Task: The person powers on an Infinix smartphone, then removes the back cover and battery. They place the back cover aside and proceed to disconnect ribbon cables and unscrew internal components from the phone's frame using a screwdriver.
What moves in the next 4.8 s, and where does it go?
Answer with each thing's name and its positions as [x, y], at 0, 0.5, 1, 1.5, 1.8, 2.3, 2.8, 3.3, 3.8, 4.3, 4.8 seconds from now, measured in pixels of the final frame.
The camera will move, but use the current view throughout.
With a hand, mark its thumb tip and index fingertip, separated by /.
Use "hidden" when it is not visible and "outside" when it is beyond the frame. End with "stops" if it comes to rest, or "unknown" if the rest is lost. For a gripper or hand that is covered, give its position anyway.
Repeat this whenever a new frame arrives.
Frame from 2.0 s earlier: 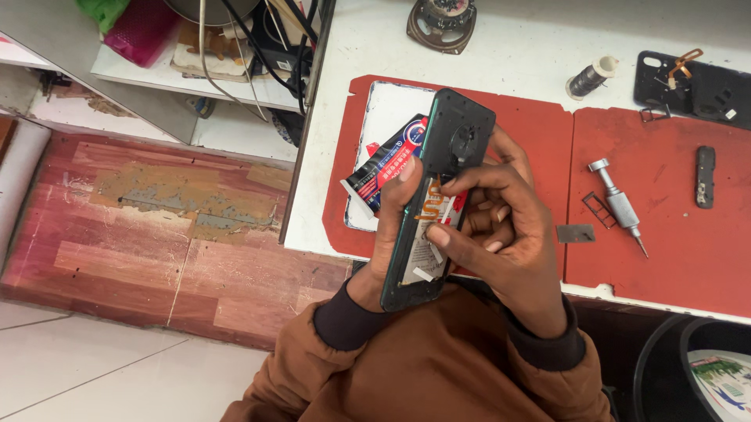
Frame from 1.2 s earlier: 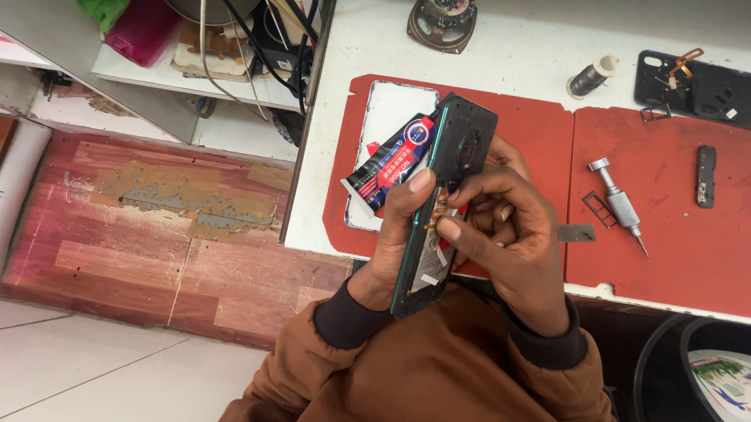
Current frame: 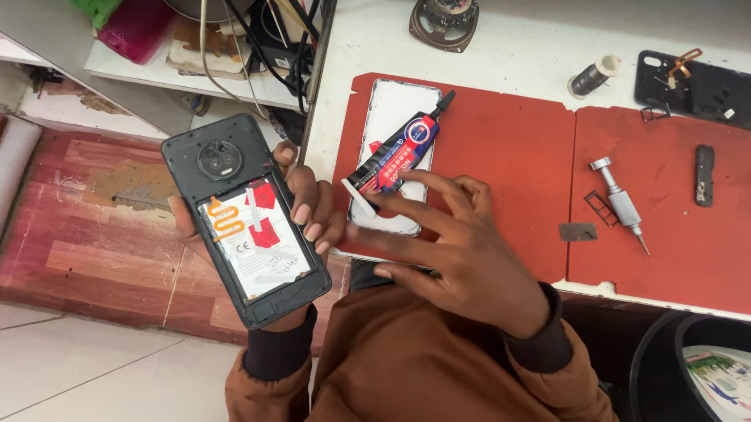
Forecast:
dark green smartphone: [246, 220] [267, 213] [299, 190] [288, 202] [287, 204] [405, 265] [395, 268] [355, 133] [357, 140] [339, 144] [338, 128]
red and blue glue tube: [397, 156] [490, 150] [588, 173] [588, 173] [588, 173] [588, 173] [588, 173] [582, 170] outside hidden hidden
white phone back cover: [393, 123] [393, 123] [393, 123] [403, 179] [434, 233] [452, 264] [439, 299] [366, 242] [369, 253] [366, 254] [368, 238]
left hand: [163, 208]/[284, 176] [186, 190]/[300, 126] [239, 155]/[313, 127] [224, 179]/[285, 137] [227, 187]/[293, 118] [418, 253]/[462, 256] [435, 279]/[449, 210] [342, 194]/[384, 118] [333, 176]/[387, 127] [306, 181]/[371, 127] [310, 166]/[353, 109]
right hand: [379, 276]/[359, 237] [516, 185]/[549, 174] [508, 223]/[526, 216] [407, 284]/[411, 231] [485, 294]/[474, 272] [460, 197]/[468, 153] [441, 226]/[446, 179] [663, 227]/[659, 220] outside [613, 129]/[633, 44] outside

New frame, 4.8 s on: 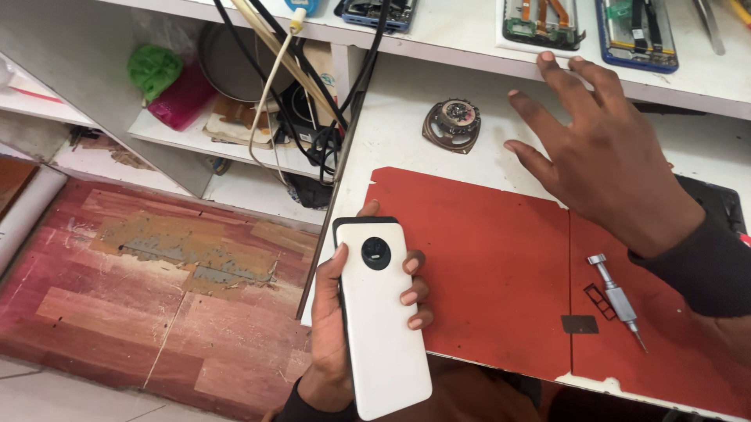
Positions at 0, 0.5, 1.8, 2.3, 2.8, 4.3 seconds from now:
dark green smartphone: [364, 220] [346, 314] [375, 265] [375, 267] [375, 270] [425, 253]
white phone back cover: [383, 319] [388, 320] [387, 325] [386, 327] [389, 331] [429, 318]
phone frame with circuit boards: [541, 21] [541, 21] [538, 40] [529, 62] [567, 75] [522, 297]
replacement screen on white sleeve: [500, 35] [500, 35] [503, 54] [504, 66] [541, 84] [511, 276]
left hand: [338, 249]/[377, 206] [339, 245]/[377, 234] [383, 328]/[391, 226] [384, 326]/[391, 224] [380, 331]/[385, 223] [402, 243]/[455, 209]
right hand: [513, 145]/[520, 93] [515, 116]/[527, 57] [539, 87]/[538, 56] [519, 88]/[537, 43] [579, 110]/[592, 64] outside/[481, 395]

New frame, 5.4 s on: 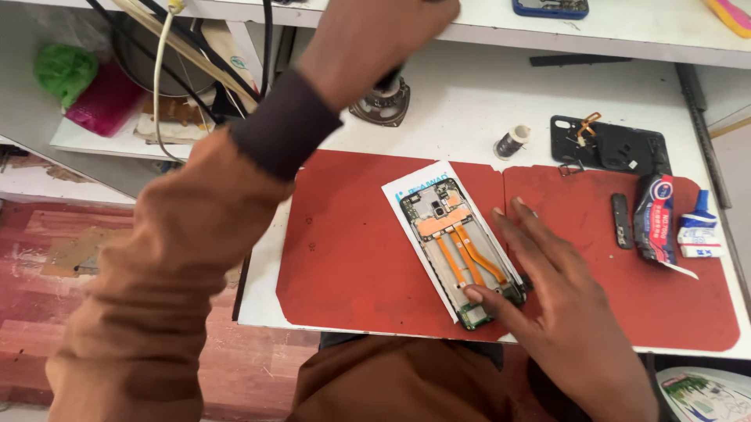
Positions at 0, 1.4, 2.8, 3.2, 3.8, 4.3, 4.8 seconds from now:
phone frame with circuit boards: [462, 250] [467, 224] [478, 241] [397, 244] [386, 211] [383, 213] [380, 227]
right hand: [474, 294]/[502, 216] [455, 252]/[494, 179] [539, 234]/[464, 214] [477, 256]/[402, 245] [479, 259]/[429, 241] [394, 398]/[384, 370] [368, 330]/[374, 305]

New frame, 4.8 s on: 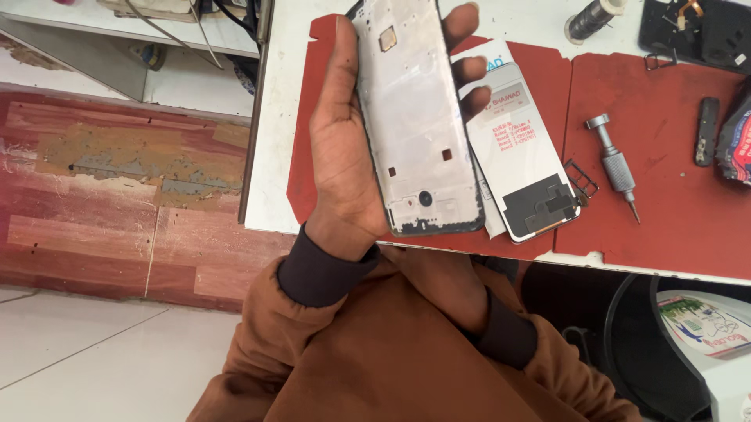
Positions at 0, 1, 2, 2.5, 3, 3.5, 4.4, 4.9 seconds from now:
phone frame with circuit boards: [417, 117] [343, 137] [318, 169] [322, 185] [334, 179] [351, 185] [343, 177] [340, 178]
bent orange and black ribbon cable: hidden [411, 167] [356, 212] [365, 207] [369, 208] [394, 208] hidden hidden
straight orange ribbon cable: hidden hidden [337, 213] [335, 218] [336, 213] [364, 217] [351, 209] [351, 210]
straight orange ribbon cable: hidden hidden [349, 213] [356, 209] [356, 207] [374, 207] [367, 204] [366, 205]
small orange flex piece: hidden [520, 135] [484, 125] stops
left hand: [335, 35]/[424, 16] [303, 66]/[342, 80] [241, 81]/[339, 172] [404, 185]/[387, 161] [401, 189]/[387, 171] [379, 117]/[395, 142] [375, 111]/[383, 144] [369, 113]/[380, 145]
right hand: [389, 237]/[397, 211] [527, 142]/[551, 143] [438, 205]/[451, 170] [394, 242]/[393, 191] [385, 242]/[388, 211] [393, 235]/[405, 187] [411, 235]/[397, 223] [412, 236]/[408, 215]

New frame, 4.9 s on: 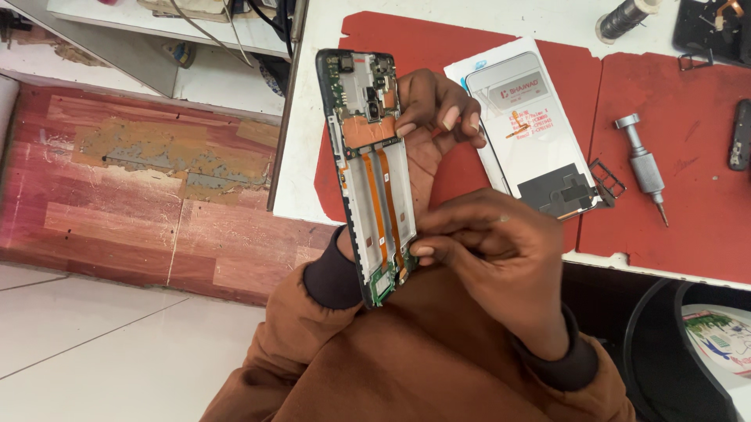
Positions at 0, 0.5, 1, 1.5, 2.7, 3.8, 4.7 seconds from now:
phone frame with circuit boards: [367, 176] [380, 182] [387, 186] [383, 186] [370, 182] [382, 185] [377, 185]
bent orange and black ribbon cable: hidden [410, 211] [410, 207] [409, 206] [546, 149] [532, 151] [532, 151]
straight orange ribbon cable: [375, 209] [390, 217] hidden hidden [381, 220] [395, 222] [410, 222]
straight orange ribbon cable: [391, 204] [401, 215] hidden hidden [400, 209] [411, 211] [404, 203]
left hand: [399, 112]/[408, 144] [326, 107]/[405, 149] [330, 124]/[404, 155] [326, 120]/[402, 159] [348, 95]/[401, 150] [396, 136]/[419, 152] [315, 88]/[396, 153]
right hand: [436, 236]/[434, 215] [434, 248]/[437, 230] [423, 248]/[434, 233] [422, 248]/[431, 232] [554, 194]/[561, 195] [422, 275]/[428, 250] [422, 273]/[432, 255]

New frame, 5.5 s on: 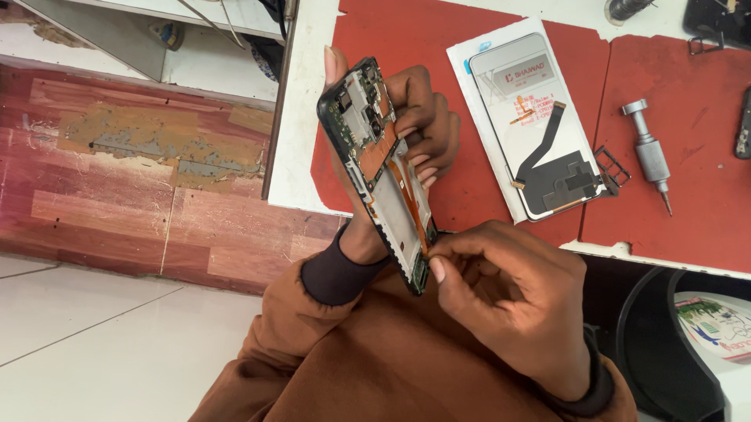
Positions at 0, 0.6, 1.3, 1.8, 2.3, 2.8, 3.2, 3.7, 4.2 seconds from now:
phone frame with circuit boards: [378, 176] [378, 175] [364, 172] [340, 173] [341, 172] [343, 173] [343, 175] [374, 179] [386, 183]
straight orange ribbon cable: [412, 215] [419, 226] [455, 241] [521, 148] stops
straight orange ribbon cable: [407, 193] [408, 198] [397, 203] [370, 197] [372, 198] [380, 191] [388, 206] [401, 212] [413, 233]
left hand: [310, 66]/[393, 141] [313, 69]/[394, 142] [336, 74]/[387, 132] [315, 72]/[354, 132] [321, 74]/[359, 135] [334, 76]/[358, 130] [321, 70]/[361, 134] [405, 101]/[419, 149] [371, 65]/[422, 153]
right hand: [440, 259]/[440, 247] [430, 262]/[432, 244] [478, 244]/[482, 231] [562, 177]/[574, 170] [414, 277]/[430, 222] [456, 233]/[467, 215] [439, 268]/[460, 235] [432, 215]/[439, 180] [403, 196]/[441, 167]

